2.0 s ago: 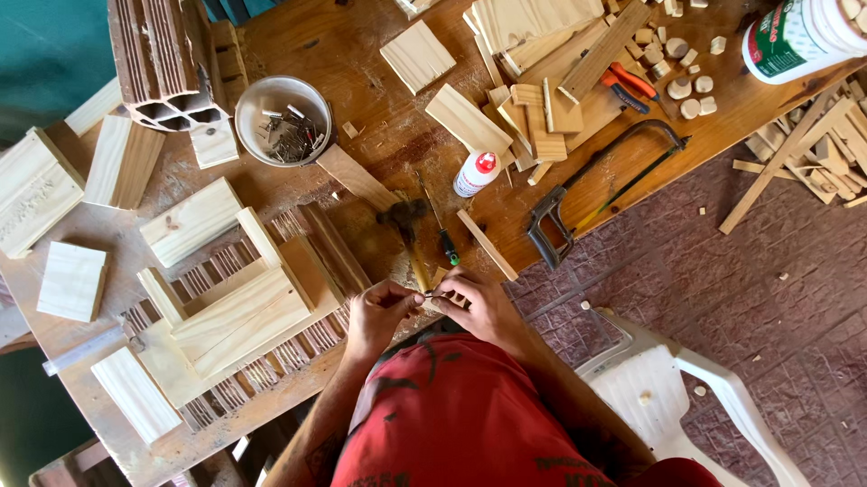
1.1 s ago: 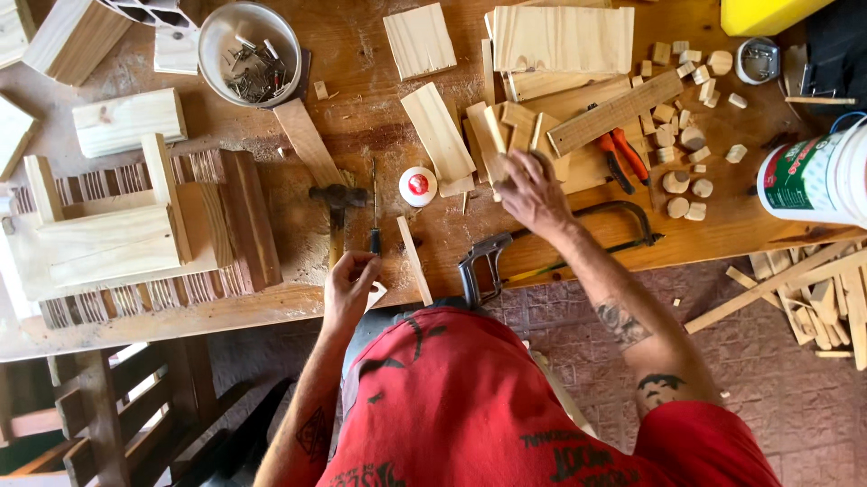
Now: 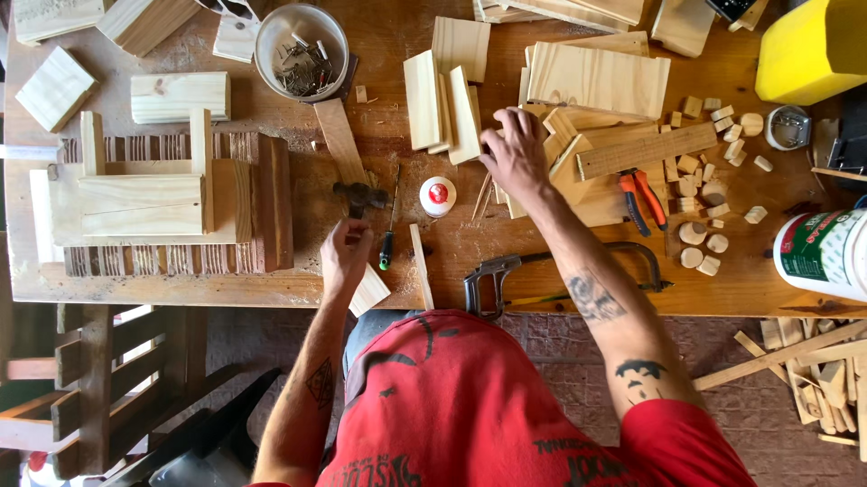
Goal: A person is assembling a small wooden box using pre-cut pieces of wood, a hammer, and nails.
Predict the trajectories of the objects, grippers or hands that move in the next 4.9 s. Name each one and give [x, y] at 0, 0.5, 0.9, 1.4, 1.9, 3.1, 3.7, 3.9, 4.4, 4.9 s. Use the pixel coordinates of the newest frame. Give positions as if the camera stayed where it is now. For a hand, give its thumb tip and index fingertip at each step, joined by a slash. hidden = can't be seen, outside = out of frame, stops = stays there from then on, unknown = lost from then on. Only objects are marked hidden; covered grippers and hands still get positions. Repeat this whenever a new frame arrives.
hammer with wooden handle: [356, 208] [356, 208] [356, 208] [356, 208] [356, 208] [356, 208] [377, 207] stops
small square wood piece: [368, 291] [368, 291] [368, 291] [368, 291] [368, 291] [351, 292] [357, 279] stops
small metal nail: [366, 227] [346, 230] [432, 272] [420, 283] [389, 289] [267, 348] [316, 310] [327, 299] [345, 288] [341, 254]
left hand: [368, 231]/[367, 227] [347, 232]/[345, 221] [436, 276]/[434, 272] [419, 285]/[421, 284] [387, 292]/[393, 290] [263, 353]/[270, 351] [315, 315]/[317, 310] [329, 307]/[328, 307] [347, 293]/[347, 292] [338, 259]/[342, 243]
right hand: [483, 153]/[488, 142] [492, 216]/[491, 210] [437, 278]/[440, 273] [423, 287]/[427, 282] [385, 292]/[389, 290] [290, 313]/[288, 302] [368, 260]/[370, 240] [405, 241]/[411, 239] [342, 226]/[343, 225] [336, 225]/[334, 219]

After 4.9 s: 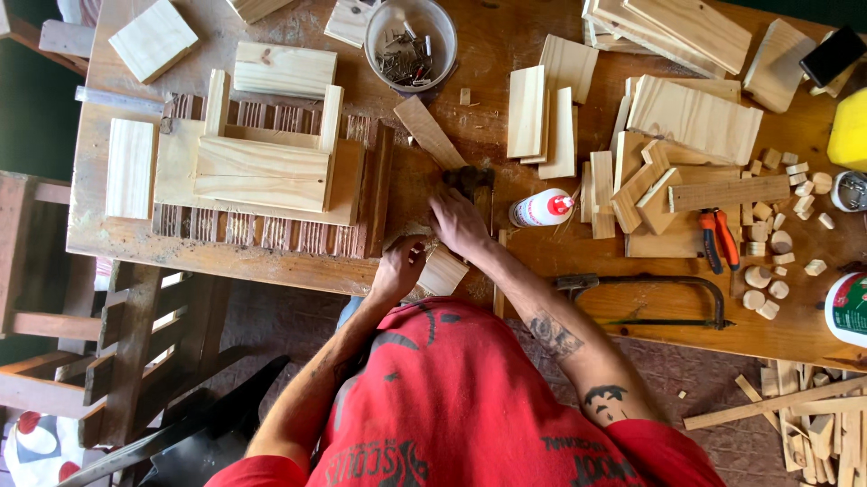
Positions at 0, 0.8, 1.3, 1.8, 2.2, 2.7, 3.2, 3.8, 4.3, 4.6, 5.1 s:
small metal nail: [425, 246] [443, 235] [460, 250] [481, 260] [494, 287] [493, 320] [541, 321] [677, 336] [659, 307] [658, 301] [656, 297]
left hand: [422, 250]/[426, 235] [440, 235]/[438, 240] [457, 245]/[454, 254] [475, 261]/[474, 258] [485, 284]/[485, 284] [485, 319]/[487, 311] [531, 323]/[532, 315] [658, 328]/[660, 330] [664, 301]/[656, 310] [661, 296]/[654, 304] [661, 293]/[654, 302]
right hand: [430, 216]/[430, 210] [445, 242]/[447, 236] [462, 255]/[467, 253] [490, 262]/[491, 259] [498, 293]/[504, 293] [500, 324]/[503, 323] [555, 328]/[557, 326] [695, 348]/[701, 345] [743, 286]/[741, 271] [765, 267]/[777, 248] [720, 218]/[734, 194]

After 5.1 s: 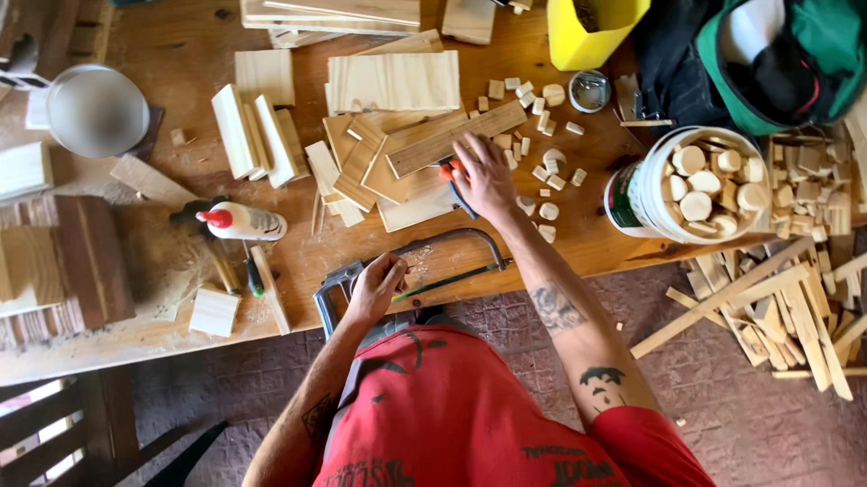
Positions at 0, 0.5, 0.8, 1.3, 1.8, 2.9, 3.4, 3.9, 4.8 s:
orange-handled pliers: [457, 183] [457, 183] [457, 183] [457, 183] [457, 183] [481, 185] [486, 214] [378, 257] outside
long brown wood strip: [457, 138] [471, 143] [478, 142] stops
small tan wood panel: [387, 170] [387, 170] [385, 170] [422, 123] [413, 161] stops
small metal nail: [405, 266] [367, 289] [350, 297] [305, 313] [276, 299] [192, 325] [233, 325] [281, 316] outside
left hand: [403, 262]/[409, 271] [368, 286]/[376, 293] [350, 297]/[354, 297] [303, 311]/[305, 308] [275, 299]/[275, 294] [185, 327]/[195, 319] [230, 327]/[236, 322] [277, 319]/[282, 312] outside
right hand: [455, 168]/[453, 141] [460, 174]/[437, 165] [388, 200]/[373, 151] [431, 131]/[422, 102] [347, 204]/[333, 174] [463, 205]/[496, 181] [474, 220]/[488, 218] [375, 282]/[380, 289] outside

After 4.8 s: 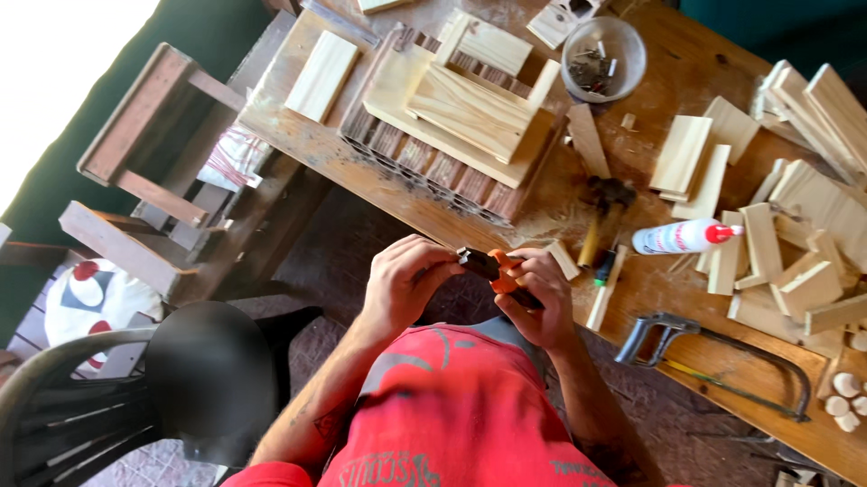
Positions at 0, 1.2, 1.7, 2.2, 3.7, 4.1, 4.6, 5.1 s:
orange-handled pliers: [499, 273] [512, 168] [478, 138] [475, 143] [566, 186] stops
small metal nail: [458, 257] [473, 79] [446, 37] [454, 39] hidden hidden hidden hidden
left hand: [461, 263]/[457, 261] [467, 69]/[461, 87] [436, 24]/[426, 42] [449, 41]/[448, 42] [410, 113]/[440, 59] [412, 122]/[440, 65] [410, 127]/[445, 51] [410, 127]/[446, 52]
right hand: [492, 295]/[512, 291] [505, 180]/[520, 190] [462, 139]/[478, 165] [458, 138]/[471, 171] [546, 202]/[561, 199] [523, 118]/[532, 113] [422, 133]/[437, 79] [426, 126]/[436, 78]

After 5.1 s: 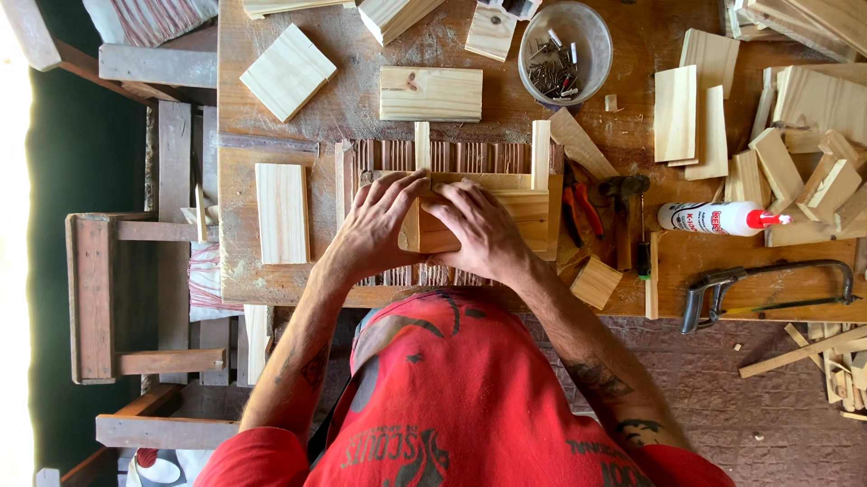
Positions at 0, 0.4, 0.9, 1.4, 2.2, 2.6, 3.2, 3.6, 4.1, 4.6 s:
left hand: [426, 266]/[428, 178] [424, 270]/[430, 181] [468, 210]/[463, 227] [473, 193]/[491, 191] [464, 165]/[477, 165] [469, 160]/[486, 156] [474, 158]/[487, 158] [471, 160]/[487, 159] [471, 161]/[486, 160] [441, 166]/[454, 167]
right hand: [439, 254]/[431, 212] [427, 268]/[433, 212] [649, 230]/[628, 245] [642, 148]/[642, 138] [572, 43]/[578, 31] [548, 79]/[561, 58] [541, 85]/[549, 74] [557, 60]/[557, 57] [538, 75]/[552, 85] [558, 49]/[564, 45]

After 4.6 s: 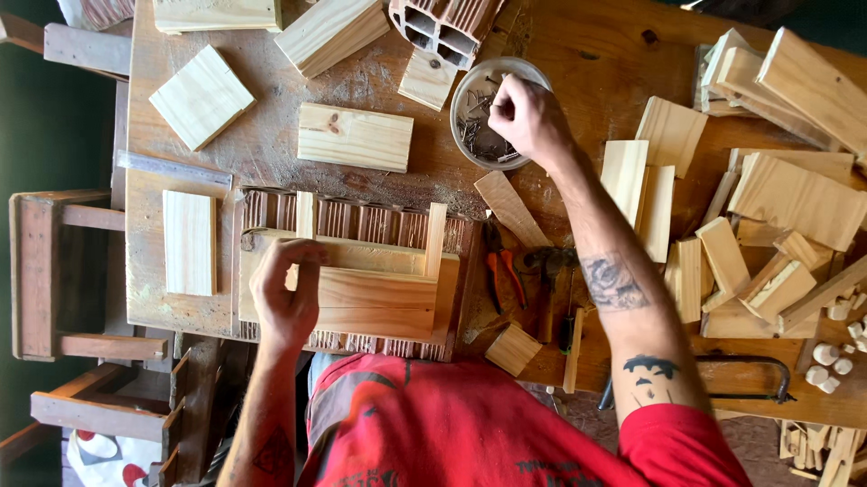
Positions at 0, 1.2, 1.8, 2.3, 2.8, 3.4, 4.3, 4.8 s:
hammer with wooden handle: [549, 284] [549, 284] [549, 284] [549, 284] [549, 284] [549, 287] [438, 324] [321, 317]
small metal nail: [493, 108] [269, 292] [302, 283] [302, 281] [299, 283] stops
left hand: [309, 253]/[322, 257] [265, 298]/[264, 292] [297, 284]/[300, 283] [299, 285]/[300, 282] [299, 286]/[301, 286] [298, 286]/[298, 287] [301, 289]/[298, 291] [300, 291]/[293, 294]
right hand: [497, 107]/[501, 106] [302, 307]/[306, 288] [320, 329]/[322, 266] [317, 330]/[320, 266] [519, 312]/[539, 299] [539, 310]/[542, 303] [424, 350]/[423, 335] [330, 349]/[350, 333]

